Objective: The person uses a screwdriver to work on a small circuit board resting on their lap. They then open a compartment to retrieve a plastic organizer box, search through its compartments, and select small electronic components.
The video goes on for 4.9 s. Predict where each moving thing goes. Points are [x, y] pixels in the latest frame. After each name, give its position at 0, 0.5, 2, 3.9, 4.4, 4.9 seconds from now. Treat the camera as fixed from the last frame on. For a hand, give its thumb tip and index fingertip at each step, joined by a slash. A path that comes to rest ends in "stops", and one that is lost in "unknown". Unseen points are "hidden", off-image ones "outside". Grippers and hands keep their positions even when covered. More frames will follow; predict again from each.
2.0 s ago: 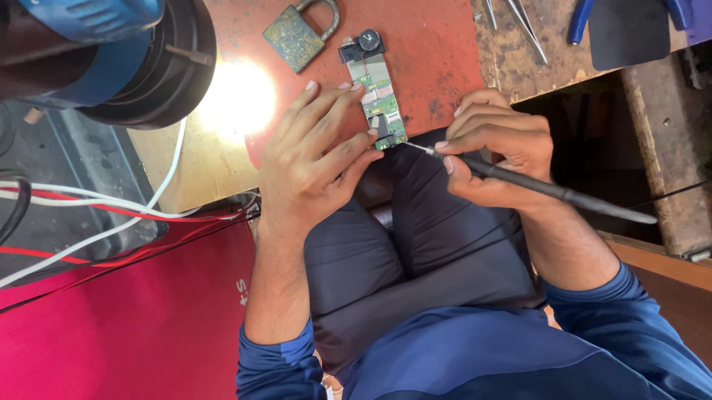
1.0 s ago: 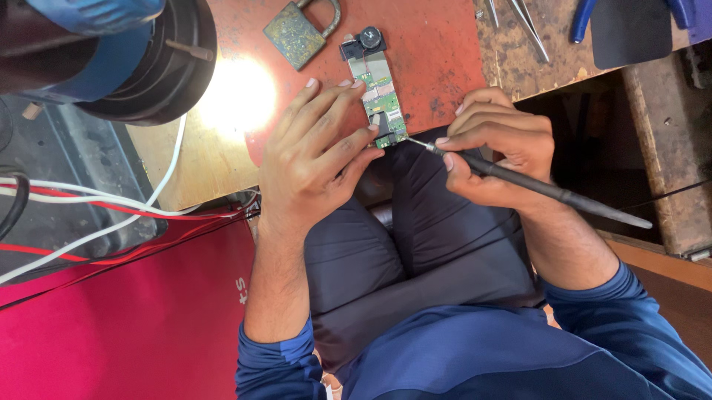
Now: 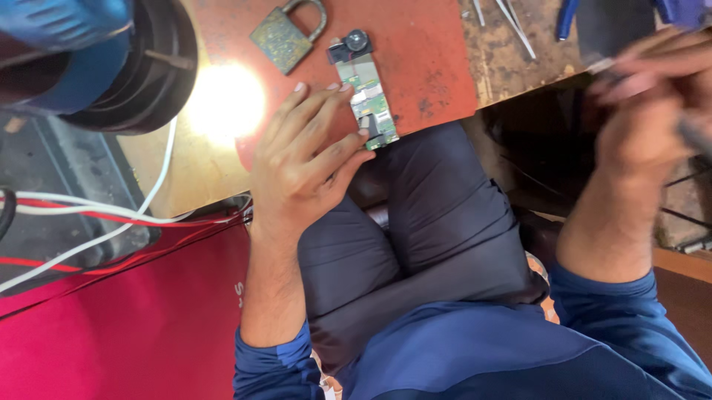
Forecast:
black soldering iron: [690, 133] outside outside [508, 168] stops
left hand: [371, 155]/[358, 135] [382, 148]/[367, 131] [380, 149]/[367, 131] [362, 149]/[347, 124] stops
right hand: [601, 67]/[606, 60] outside outside [424, 147]/[422, 135] stops

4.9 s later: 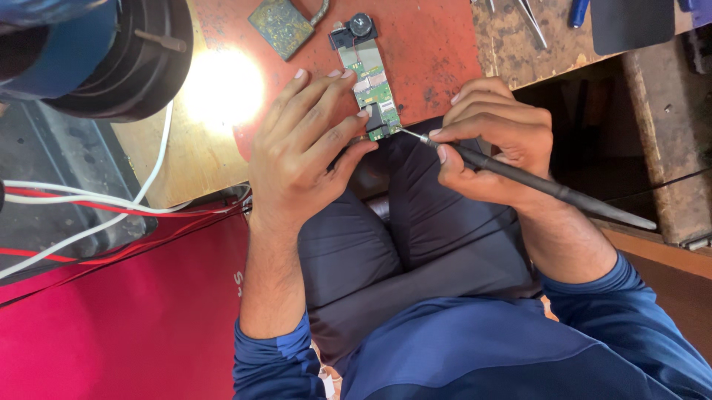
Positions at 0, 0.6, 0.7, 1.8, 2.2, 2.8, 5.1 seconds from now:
black soldering iron: [530, 180] [533, 183] [529, 182] [531, 179] [530, 178] [527, 180] outside
right hand: [440, 148]/[440, 137] [442, 148]/[440, 137] [441, 149]/[441, 137] [438, 147]/[438, 136] [441, 146]/[440, 134] [438, 148]/[438, 136] outside

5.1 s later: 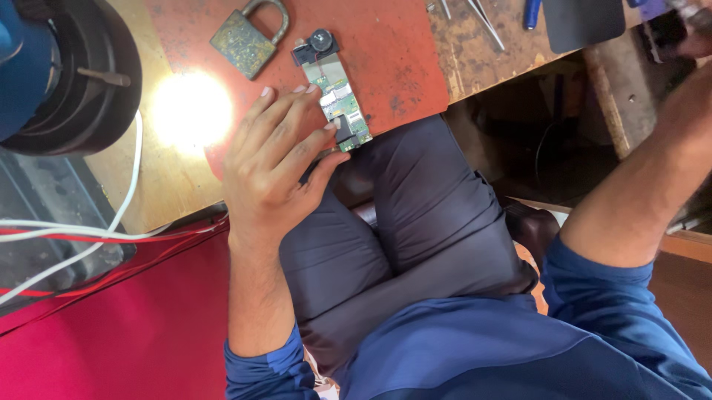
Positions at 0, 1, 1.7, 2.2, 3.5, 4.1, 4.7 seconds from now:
black soldering iron: [694, 13] [495, 167] [489, 170] [487, 169] [482, 182] [484, 180] [491, 171]
left hand: [346, 154]/[329, 130] [338, 162]/[319, 135] [337, 164]/[317, 140] stops
right hand: [682, 36]/[687, 35] [404, 153]/[402, 141] [401, 157]/[399, 143] [399, 156]/[397, 143] [395, 165]/[390, 153] [399, 163]/[394, 150] [402, 158]/[399, 145]

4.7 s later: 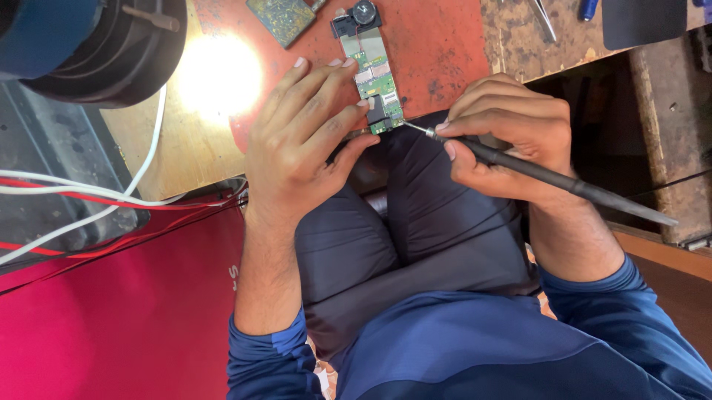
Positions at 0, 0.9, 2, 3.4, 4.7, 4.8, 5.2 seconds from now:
left hand: [374, 138]/[358, 110] [377, 138]/[360, 109] [379, 137]/[362, 108] [370, 179]/[342, 135] [347, 211]/[333, 186] [352, 215]/[338, 187] [357, 193]/[350, 195]

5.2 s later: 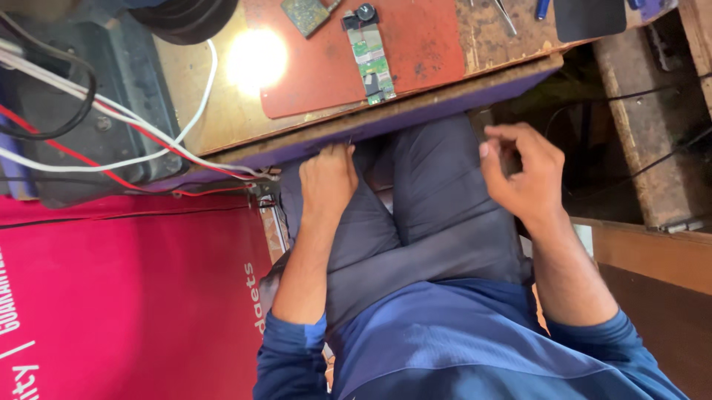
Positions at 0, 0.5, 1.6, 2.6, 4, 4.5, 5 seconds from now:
wooden drawer with purple front: [373, 128] [363, 140] [327, 169] stops
clear plastic organizer box: hidden [419, 98] [419, 99] [418, 120] [410, 223] [398, 217] [396, 220]
left hand: [351, 147]/[345, 152] [374, 200]/[369, 203] [339, 133]/[315, 147] [303, 160]/[310, 140] [294, 304]/[285, 265] [301, 285]/[297, 255] [294, 290]/[305, 261]
right hand: [491, 144]/[495, 130] [527, 122]/[541, 102] [468, 120]/[513, 101] [506, 143]/[523, 122] [517, 300]/[540, 266] unknown

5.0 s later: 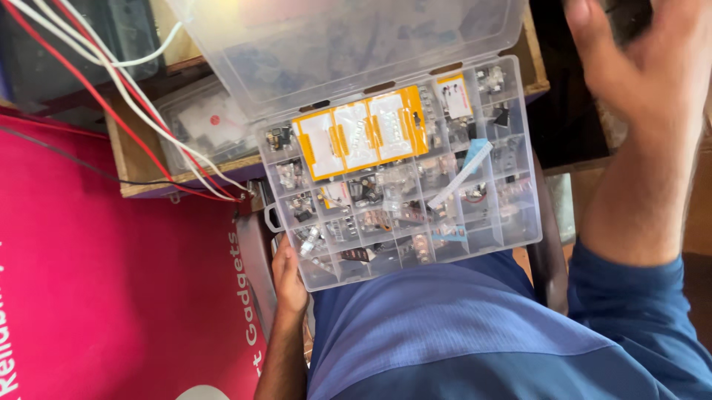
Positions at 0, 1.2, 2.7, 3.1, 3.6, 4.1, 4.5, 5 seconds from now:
left hand: [287, 247]/[298, 221] [259, 233]/[269, 214] [357, 247]/[372, 236] [267, 216]/[270, 209] [264, 218]/[264, 213] [255, 211]/[246, 203] [251, 208]/[247, 199] [258, 204]/[253, 196]
right hand: [573, 11]/outside [566, 168]/[567, 151] [472, 238]/[463, 200] [544, 197]/[552, 188] [515, 202]/[520, 183] [490, 222]/[490, 196] [509, 207]/[510, 203] [528, 186]/[522, 192]

